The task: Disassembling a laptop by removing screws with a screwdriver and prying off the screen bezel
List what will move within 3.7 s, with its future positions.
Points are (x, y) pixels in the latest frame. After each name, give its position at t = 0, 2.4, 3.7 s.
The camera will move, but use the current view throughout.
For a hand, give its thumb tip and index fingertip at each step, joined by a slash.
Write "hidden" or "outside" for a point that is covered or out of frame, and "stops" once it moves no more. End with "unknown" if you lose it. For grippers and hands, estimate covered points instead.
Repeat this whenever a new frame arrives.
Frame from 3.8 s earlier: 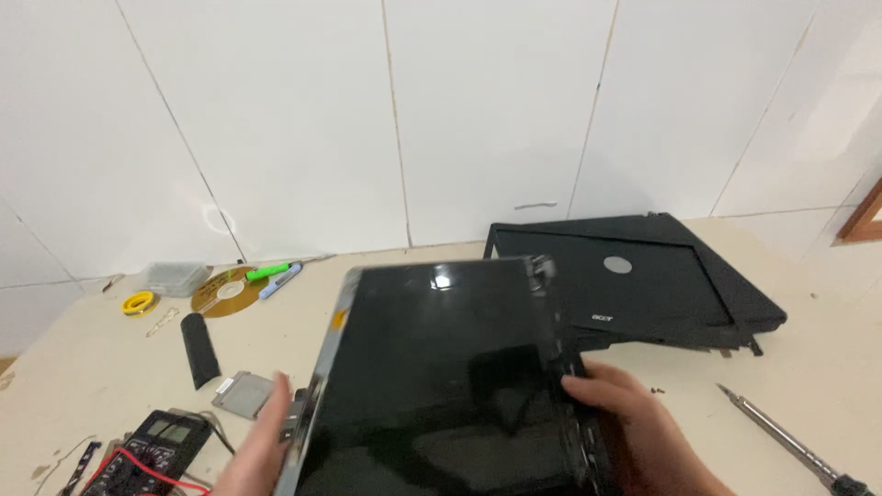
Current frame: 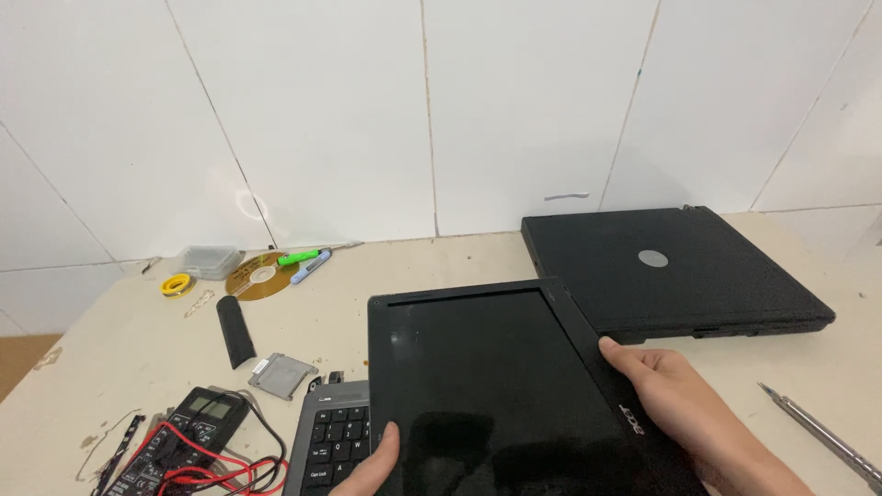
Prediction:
laptop LCD screen panel: (489, 406) (464, 398) (464, 398)
black Acer screen bezel: (507, 400) (485, 416) (462, 338)
left hand: (344, 412)/(369, 406) (338, 440)/(352, 412) (345, 404)/(347, 390)
right hand: (601, 340)/(571, 379) (614, 345)/(613, 397) (622, 354)/(575, 349)

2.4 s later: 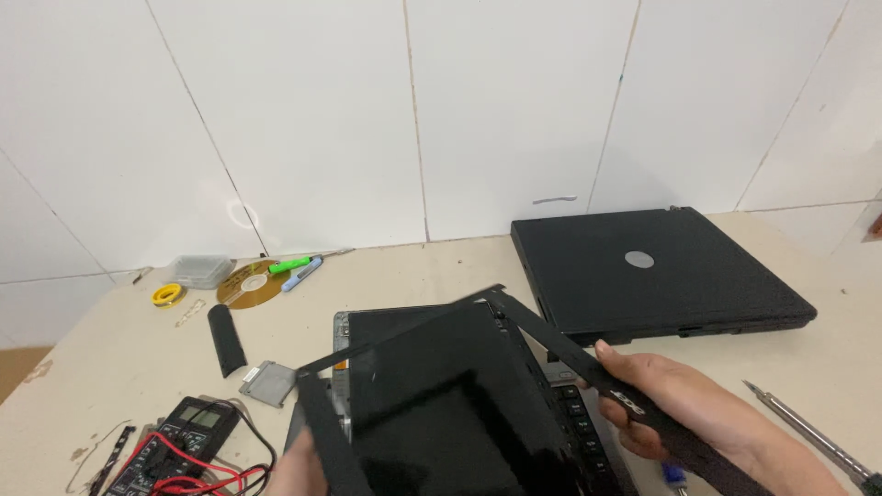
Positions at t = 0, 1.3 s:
black Acer screen bezel: (475, 420) (445, 342)
left hand: (332, 449)/(346, 420) (331, 411)/(333, 397)
right hand: (594, 347)/(594, 398) (601, 355)/(556, 351)

